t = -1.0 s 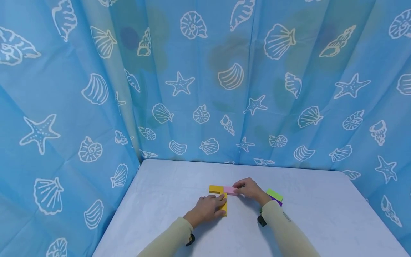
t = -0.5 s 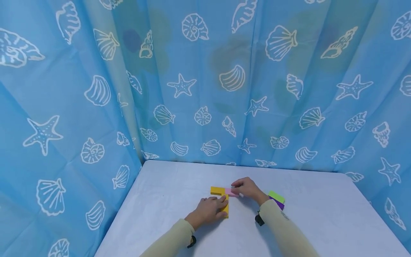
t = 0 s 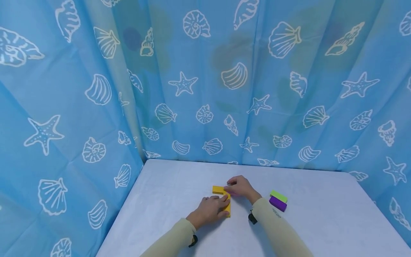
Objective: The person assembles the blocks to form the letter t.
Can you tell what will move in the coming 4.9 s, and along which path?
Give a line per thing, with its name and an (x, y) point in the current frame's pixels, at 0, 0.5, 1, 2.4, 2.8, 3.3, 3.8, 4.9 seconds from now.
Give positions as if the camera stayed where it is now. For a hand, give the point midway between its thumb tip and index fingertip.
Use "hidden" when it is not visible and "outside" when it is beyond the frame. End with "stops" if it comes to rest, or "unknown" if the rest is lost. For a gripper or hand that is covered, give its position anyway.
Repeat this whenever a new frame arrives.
right hand: (228, 184) (225, 185) (225, 186) (247, 182) (253, 182) (262, 184) (272, 185) (280, 193)

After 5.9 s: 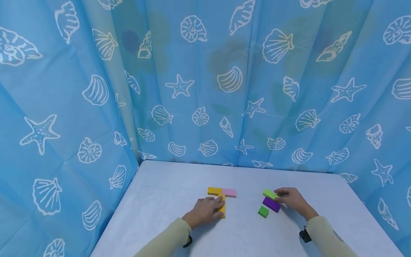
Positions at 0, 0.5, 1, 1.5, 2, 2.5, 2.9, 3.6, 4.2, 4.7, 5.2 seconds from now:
lime green rectangular block: (272, 195) (270, 193) (266, 191) (263, 191) (259, 189) (252, 188) (250, 188) (246, 188) (245, 187) stops
right hand: (275, 193) (272, 192) (270, 190) (267, 189) (263, 187) (257, 186) (255, 185) (249, 186) (247, 183) (244, 182) (243, 180)

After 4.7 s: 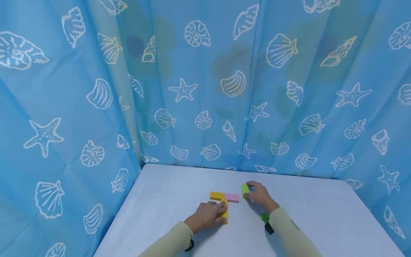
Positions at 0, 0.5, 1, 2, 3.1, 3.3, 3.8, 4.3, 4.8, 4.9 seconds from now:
lime green rectangular block: (246, 191) (245, 191) (241, 189) (240, 188) (239, 187) (238, 187) (234, 186) (231, 186) stops
right hand: (247, 186) (246, 185) (243, 184) (241, 183) (240, 182) (239, 182) (237, 182) (234, 182) stops

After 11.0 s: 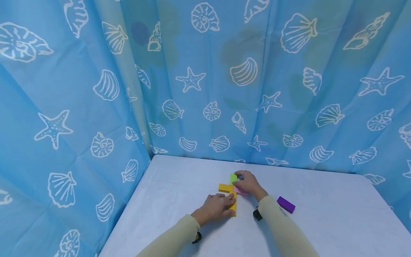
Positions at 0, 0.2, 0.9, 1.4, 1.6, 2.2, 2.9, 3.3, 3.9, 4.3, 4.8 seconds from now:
right hand: (235, 176) (236, 176) (236, 176) (236, 176) (236, 176) (237, 174) (242, 179) (245, 179) (249, 182) (253, 187) (256, 191)

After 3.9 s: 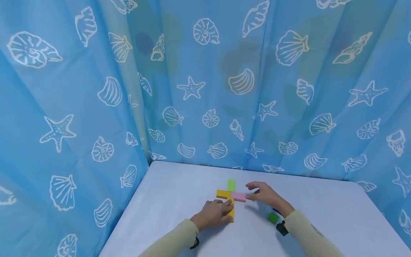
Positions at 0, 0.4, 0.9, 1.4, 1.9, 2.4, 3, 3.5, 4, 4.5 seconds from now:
small green cube: (274, 218) (274, 218) (274, 218) (274, 218) (274, 218) (274, 218) (273, 217) (270, 218) (267, 218) (264, 218)
right hand: (246, 188) (250, 192) (253, 197) (255, 199) (259, 199) (266, 204) (272, 213) (269, 215) (267, 214) (263, 215)

